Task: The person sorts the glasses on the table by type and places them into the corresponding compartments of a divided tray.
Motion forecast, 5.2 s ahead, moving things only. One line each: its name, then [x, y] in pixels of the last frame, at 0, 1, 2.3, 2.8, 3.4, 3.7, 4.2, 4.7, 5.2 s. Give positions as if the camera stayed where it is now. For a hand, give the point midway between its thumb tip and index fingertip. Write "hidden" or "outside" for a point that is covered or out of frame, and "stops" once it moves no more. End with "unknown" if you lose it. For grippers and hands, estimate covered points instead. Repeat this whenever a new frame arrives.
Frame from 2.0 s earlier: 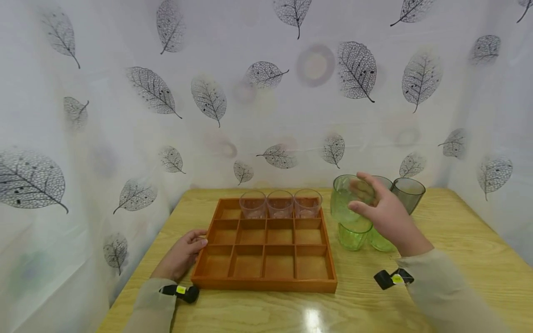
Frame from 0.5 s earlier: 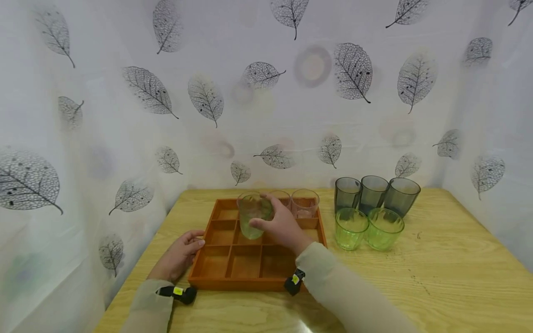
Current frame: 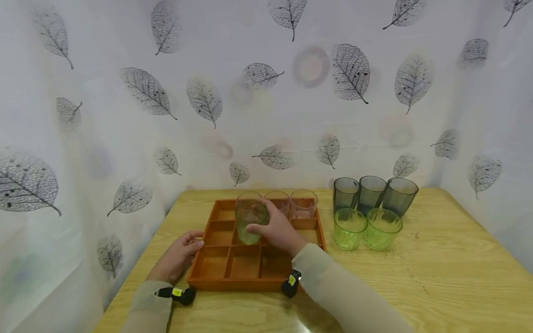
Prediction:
right hand: [251, 212] [248, 223] [259, 213] [278, 207] [312, 201] [332, 203] [364, 201] [393, 204] [393, 212]

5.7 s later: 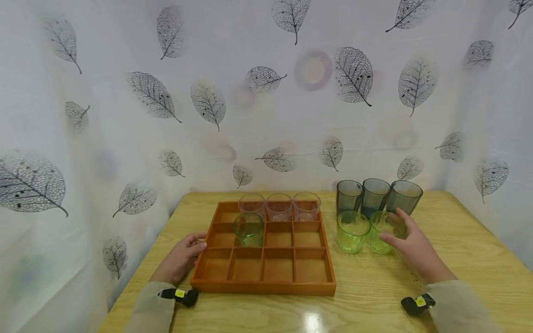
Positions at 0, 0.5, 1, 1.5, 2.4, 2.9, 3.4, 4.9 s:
translucent green glass: [384, 232] [386, 232] [388, 230] [393, 224] [359, 205] [326, 205] [300, 210] [281, 227]
right hand: [391, 219] [389, 222] [392, 221] [398, 212] [361, 195] [329, 194] [302, 199] [281, 219]

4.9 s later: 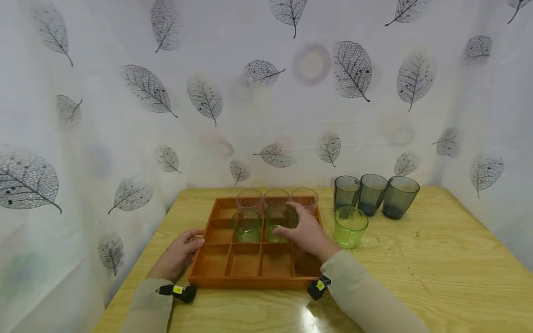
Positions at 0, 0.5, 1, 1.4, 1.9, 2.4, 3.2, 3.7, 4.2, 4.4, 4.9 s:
right hand: [279, 215] [278, 220] [279, 220] [280, 218] [291, 212] [313, 206] [353, 208] [356, 213] [348, 216] [348, 217] unknown

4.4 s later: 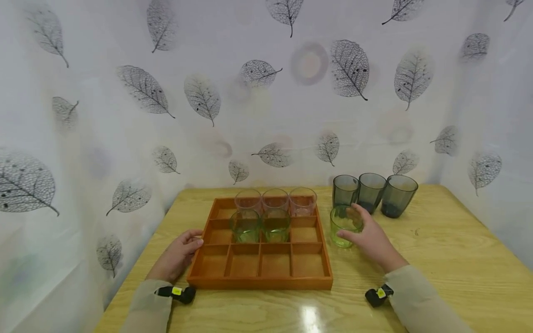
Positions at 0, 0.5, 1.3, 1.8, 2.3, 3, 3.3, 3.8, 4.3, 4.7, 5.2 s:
translucent green glass: [346, 227] [342, 223] [336, 218] [317, 216] [314, 222] [308, 225] stops

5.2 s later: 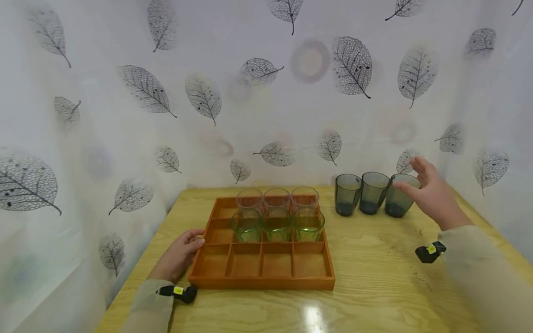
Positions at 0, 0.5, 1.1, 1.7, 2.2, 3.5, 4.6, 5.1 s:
dark gray glass: [401, 196] [401, 196] [400, 196] [399, 207] [392, 220] [345, 226] [272, 227] [246, 240]
right hand: [407, 169] [408, 173] [404, 179] [402, 190] [393, 204] [340, 214] [265, 214] [237, 229]

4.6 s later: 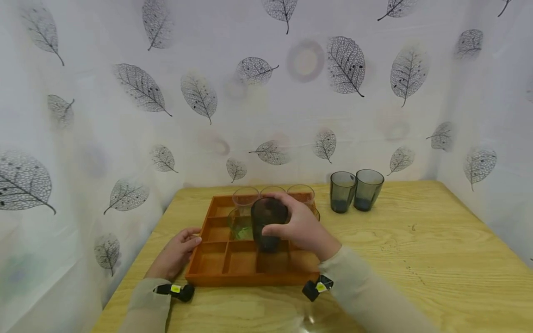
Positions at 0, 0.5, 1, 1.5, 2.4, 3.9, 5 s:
dark gray glass: [269, 224] [243, 237] [240, 246] stops
right hand: [262, 211] [234, 226] [230, 238] [226, 239] [235, 228] [325, 184] [375, 168]

